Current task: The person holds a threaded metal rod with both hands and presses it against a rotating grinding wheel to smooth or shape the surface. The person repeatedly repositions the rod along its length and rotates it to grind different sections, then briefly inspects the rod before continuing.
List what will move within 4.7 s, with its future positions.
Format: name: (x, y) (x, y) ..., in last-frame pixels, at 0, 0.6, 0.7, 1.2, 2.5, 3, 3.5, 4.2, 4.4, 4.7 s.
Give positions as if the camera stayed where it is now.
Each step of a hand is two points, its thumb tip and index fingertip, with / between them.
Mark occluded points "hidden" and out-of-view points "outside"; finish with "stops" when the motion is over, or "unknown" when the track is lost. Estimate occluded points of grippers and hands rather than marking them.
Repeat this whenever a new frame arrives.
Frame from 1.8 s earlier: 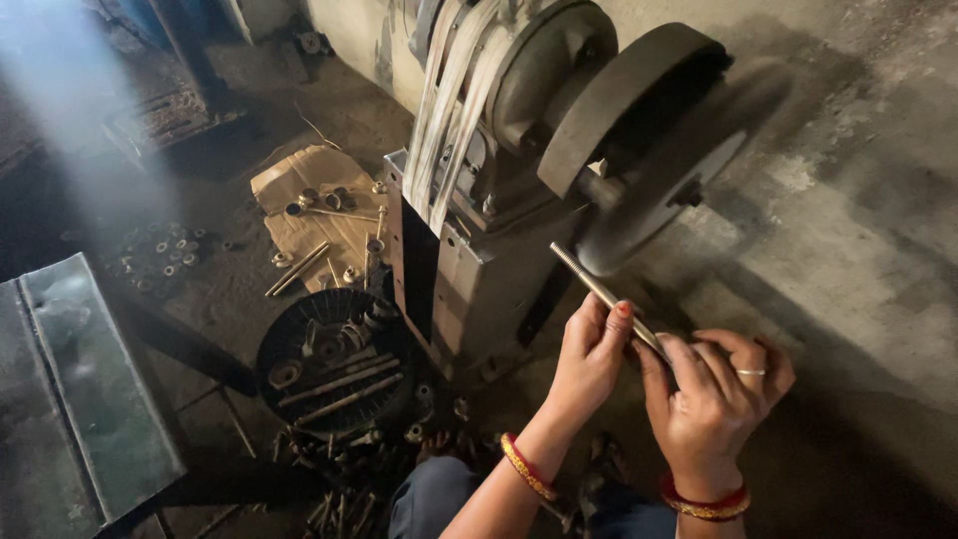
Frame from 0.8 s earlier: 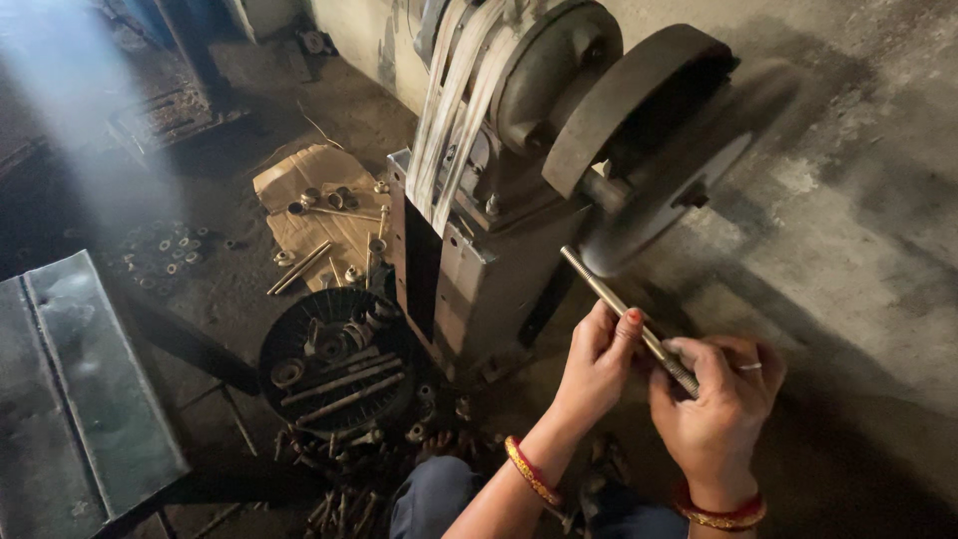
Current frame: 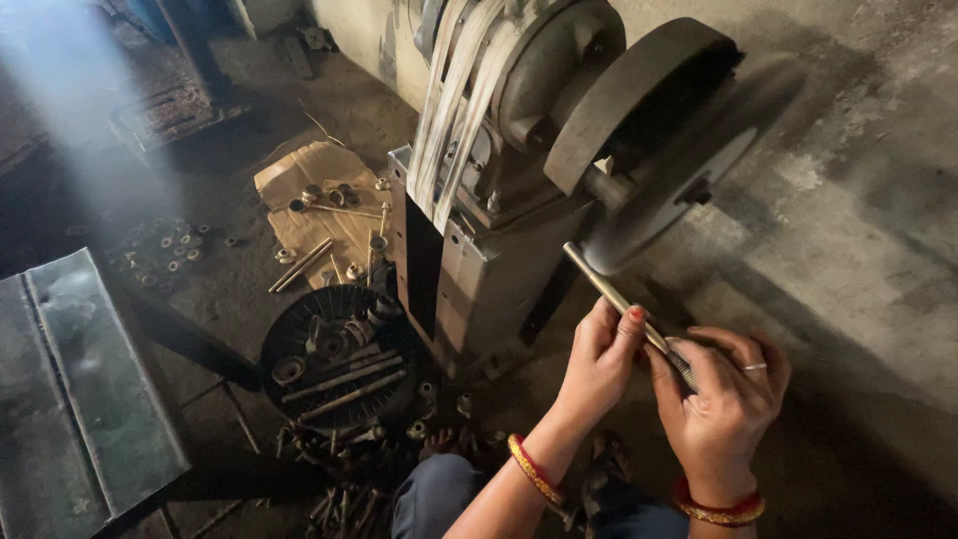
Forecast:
threaded metal rod: (635, 317) (636, 318) (637, 319) (639, 320) (546, 341) (519, 330) (514, 327) (561, 351) (586, 384) (712, 400)
left hand: (637, 307)/(643, 319) (640, 308)/(645, 318) (642, 309)/(645, 321) (643, 312)/(647, 324) (556, 332)/(567, 334) (537, 316)/(535, 317) (534, 308)/(524, 312) (572, 342)/(589, 333) (608, 389)/(628, 375) (590, 351)/(596, 314)
right hand: (652, 343)/(672, 341) (652, 345)/(673, 343) (653, 348)/(674, 346) (658, 348)/(676, 342) (538, 399)/(527, 386) (486, 382)/(478, 339) (476, 373)/(458, 358) (548, 368)/(548, 343) (589, 369)/(590, 355) (627, 377)/(631, 367)

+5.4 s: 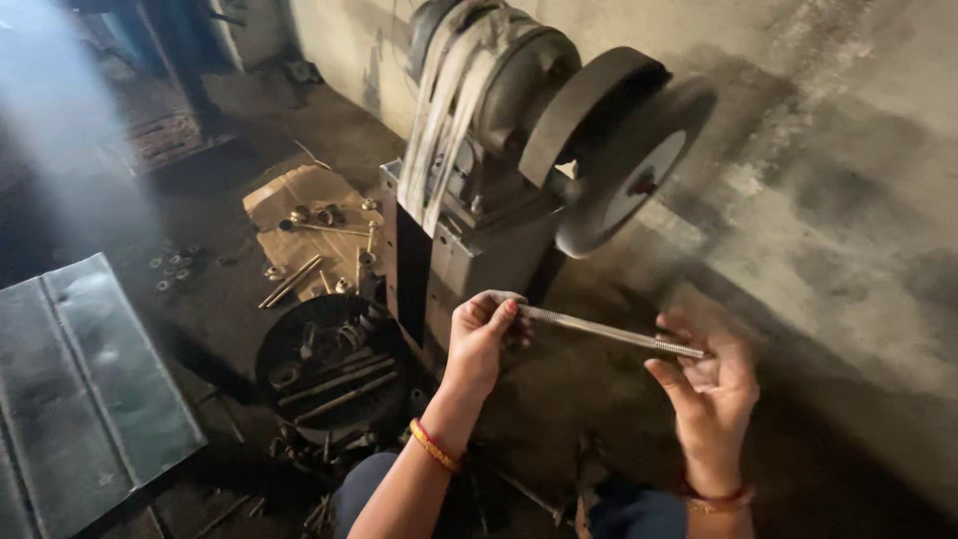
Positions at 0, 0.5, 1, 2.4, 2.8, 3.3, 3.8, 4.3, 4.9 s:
threaded metal rod: (609, 331) (604, 299) (611, 277) (619, 307) (628, 317) (630, 324) (596, 289) (628, 321) (599, 297)
left hand: (514, 301)/(522, 303) (593, 297)/(617, 297) (608, 270)/(626, 286) (620, 297)/(638, 314) (630, 308)/(641, 323) (626, 315)/(642, 327) (592, 279)/(605, 288) (627, 314)/(639, 321) (600, 285)/(608, 289)
right hand: (647, 358)/(688, 313) (636, 325)/(648, 317) (647, 322)/(655, 318) (660, 337)/(663, 337) (659, 348)/(673, 344) (655, 351)/(678, 351) (615, 311)/(635, 313) (651, 343)/(667, 349) (617, 325)/(637, 318)

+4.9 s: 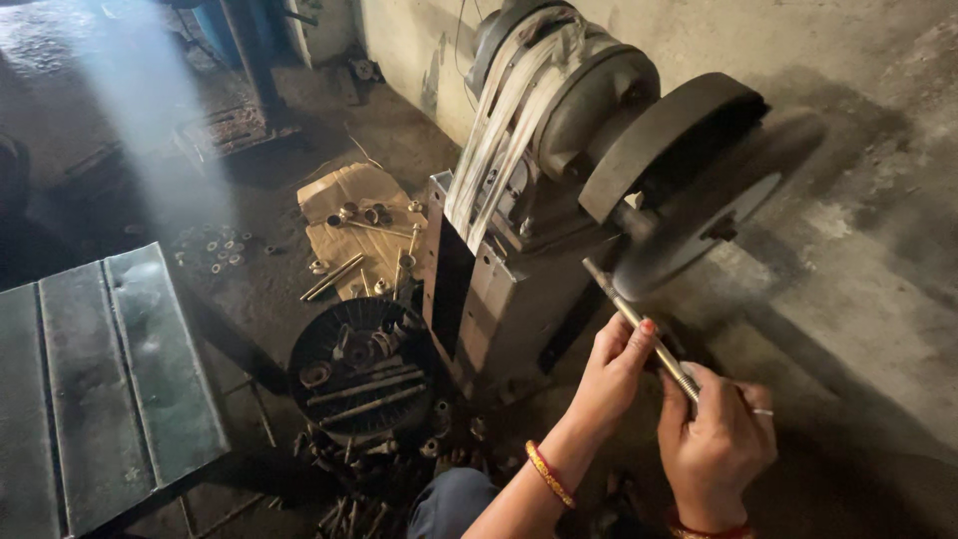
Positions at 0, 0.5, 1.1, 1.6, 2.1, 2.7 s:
threaded metal rod: (648, 335) (673, 374) (646, 337) (680, 374) stops
left hand: (650, 322)/(658, 327) (677, 358)/(683, 369) (651, 328)/(657, 337) (685, 367)/(693, 370) (687, 368)/(687, 371) (684, 366)/(685, 369)
right hand: (667, 370)/(689, 365) (696, 404)/(715, 412) (670, 369)/(692, 379) (709, 406)/(735, 416) stops

